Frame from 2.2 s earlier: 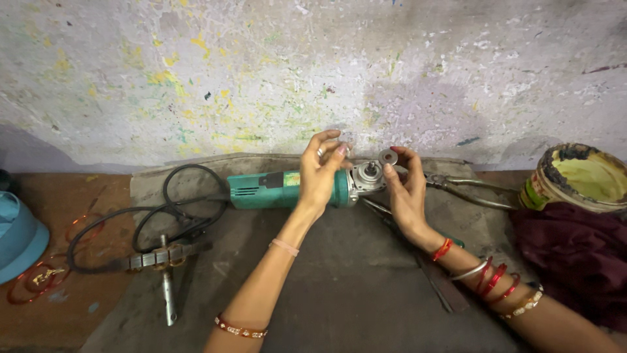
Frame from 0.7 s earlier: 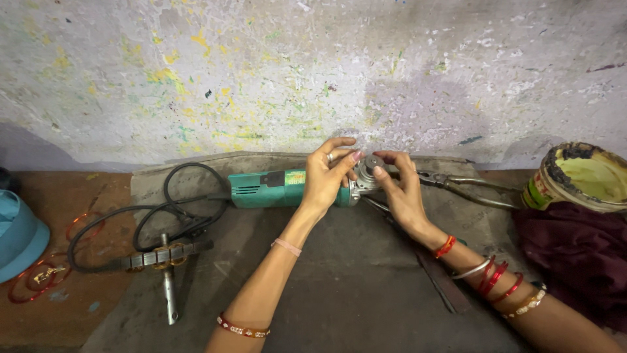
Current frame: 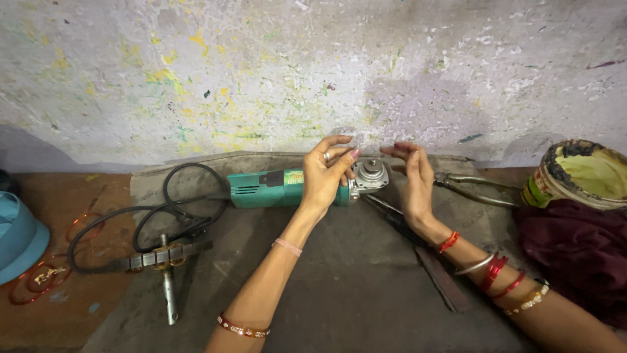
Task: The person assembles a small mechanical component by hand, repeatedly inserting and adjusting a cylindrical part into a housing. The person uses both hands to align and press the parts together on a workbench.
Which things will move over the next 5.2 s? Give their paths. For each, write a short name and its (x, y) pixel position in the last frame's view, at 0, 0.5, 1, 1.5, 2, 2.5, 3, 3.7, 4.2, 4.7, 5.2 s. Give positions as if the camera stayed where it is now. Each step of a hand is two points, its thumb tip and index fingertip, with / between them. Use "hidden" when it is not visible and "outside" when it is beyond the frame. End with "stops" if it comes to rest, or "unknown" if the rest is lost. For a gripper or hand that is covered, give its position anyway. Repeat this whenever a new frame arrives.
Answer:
silver lock nut with holes: (351, 155) (352, 155) (361, 158) (370, 159) stops
left hand: (355, 154)/(351, 140) (355, 154)/(351, 141) (367, 165)/(361, 152) (377, 166)/(370, 141) (373, 165)/(369, 134) (378, 166)/(364, 133) (376, 165)/(364, 132) (375, 165)/(363, 147) (373, 168)/(361, 159) (371, 168)/(363, 153) (372, 169)/(366, 160)
right hand: (417, 155)/(398, 149) (410, 161)/(400, 144) (409, 152)/(398, 152) (402, 156)/(395, 144) (401, 157)/(393, 137) (391, 161)/(388, 141) (385, 165)/(379, 152) (382, 164)/(381, 146) (387, 163)/(380, 143) (378, 168)/(380, 156) (379, 165)/(379, 151)

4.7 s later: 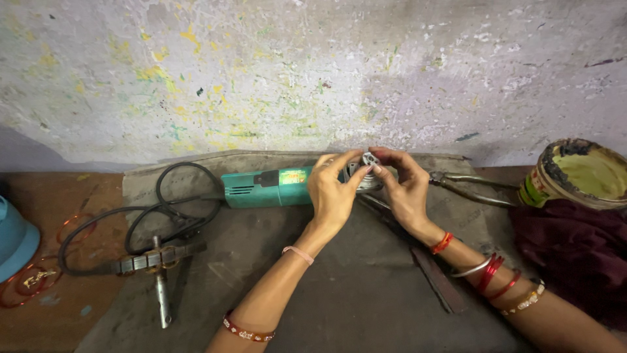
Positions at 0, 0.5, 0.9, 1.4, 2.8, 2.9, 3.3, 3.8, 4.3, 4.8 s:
silver lock nut with holes: (369, 159) (370, 159) (371, 161) (369, 160) (370, 159) (369, 158) (369, 159) (371, 167) (371, 167) (420, 261)
left hand: (368, 168)/(360, 153) (369, 169)/(363, 160) (371, 171)/(364, 163) (369, 170)/(360, 148) (359, 173)/(362, 160) (360, 174)/(363, 160) (359, 173)/(362, 158) (356, 177)/(357, 143) (368, 177)/(365, 165) (418, 273)/(417, 254)
right hand: (375, 168)/(377, 155) (376, 165)/(376, 151) (378, 165)/(373, 149) (373, 170)/(383, 145) (378, 167)/(377, 157) (377, 167)/(377, 158) (376, 167)/(377, 153) (390, 165)/(398, 142) (377, 169)/(379, 153) (387, 164)/(385, 158)

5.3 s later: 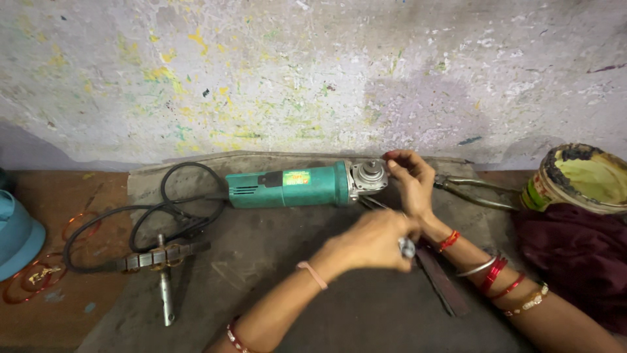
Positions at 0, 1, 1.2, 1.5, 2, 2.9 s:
silver lock nut with holes: (407, 248) (370, 158) stops
left hand: (406, 264)/(409, 242) (371, 169)/(362, 149) (370, 168)/(365, 156) stops
right hand: (392, 164)/(389, 156) (379, 168)/(379, 154) (380, 167)/(381, 152) (382, 166)/(378, 152) (377, 169)/(378, 154) (376, 169)/(376, 155)

